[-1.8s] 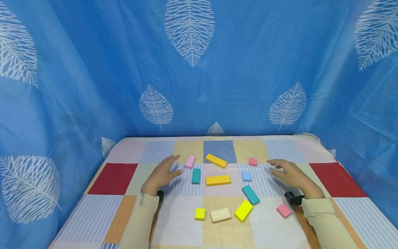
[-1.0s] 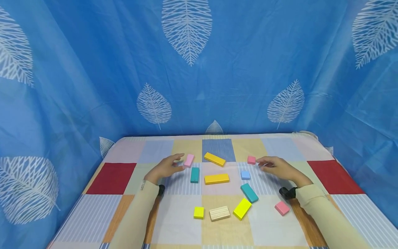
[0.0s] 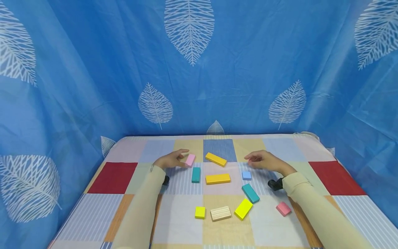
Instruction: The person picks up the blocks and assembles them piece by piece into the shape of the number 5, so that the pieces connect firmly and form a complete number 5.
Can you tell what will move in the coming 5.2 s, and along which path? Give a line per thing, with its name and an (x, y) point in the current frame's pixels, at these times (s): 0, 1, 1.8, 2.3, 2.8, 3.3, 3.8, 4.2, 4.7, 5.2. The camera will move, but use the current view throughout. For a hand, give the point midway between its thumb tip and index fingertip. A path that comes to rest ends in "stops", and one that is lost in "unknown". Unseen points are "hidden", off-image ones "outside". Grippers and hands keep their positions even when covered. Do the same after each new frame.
right hand: (249, 162) (236, 158) (225, 159) (223, 163) (225, 162) (226, 158) stops

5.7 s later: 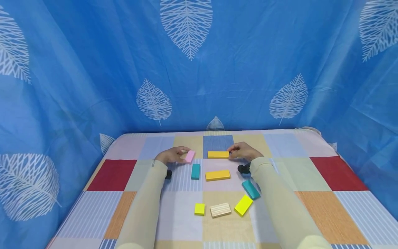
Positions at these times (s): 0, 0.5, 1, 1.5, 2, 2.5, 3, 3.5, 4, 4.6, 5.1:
light pink rectangular block: (190, 156) (192, 157) (198, 156) (201, 156) stops
left hand: (189, 157) (191, 157) (197, 156) (201, 157) (203, 157) stops
right hand: (229, 155) (229, 155) (229, 155) (229, 155) (230, 155) (230, 155) (230, 155) (229, 155) (228, 155) (230, 149) (245, 147)

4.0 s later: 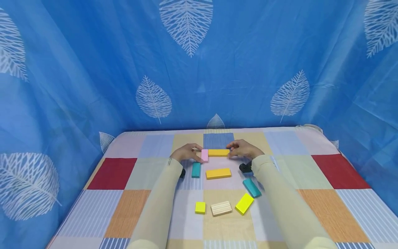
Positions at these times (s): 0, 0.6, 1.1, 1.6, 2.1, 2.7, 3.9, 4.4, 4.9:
pink square block: hidden hidden (254, 155) (254, 155) (254, 154) (253, 155) (246, 153) (242, 153) (239, 153)
right hand: (229, 153) (231, 147) (246, 145) (257, 150) (259, 155) (259, 155) (250, 153) (247, 153) (243, 153)

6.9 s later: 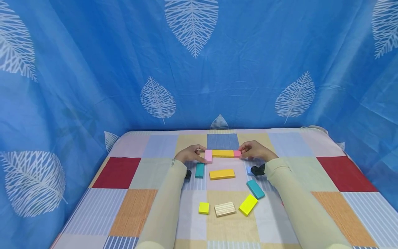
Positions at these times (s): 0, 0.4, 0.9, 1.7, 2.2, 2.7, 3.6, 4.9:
left hand: (208, 157) (209, 157) (209, 157) (210, 155) (206, 152) (203, 151) (198, 156) (197, 165)
right hand: (241, 154) (241, 155) (241, 154) (240, 152) (243, 150) (241, 150) (236, 151) (234, 163)

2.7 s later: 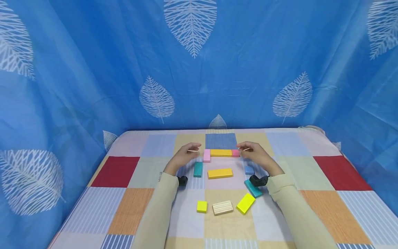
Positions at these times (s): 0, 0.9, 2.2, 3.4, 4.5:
left hand: (201, 150) (197, 155) (195, 165) (195, 170) (199, 169)
right hand: (239, 150) (234, 150) (232, 162) (232, 173) (234, 172)

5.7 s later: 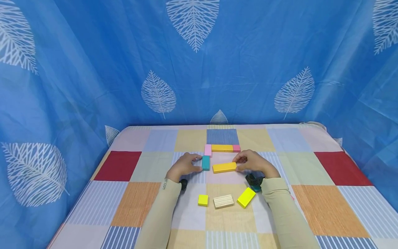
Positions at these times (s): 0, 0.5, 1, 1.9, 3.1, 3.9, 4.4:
right hand: (237, 167) (235, 166) (235, 166) (235, 164) (237, 160) (254, 163) (256, 166)

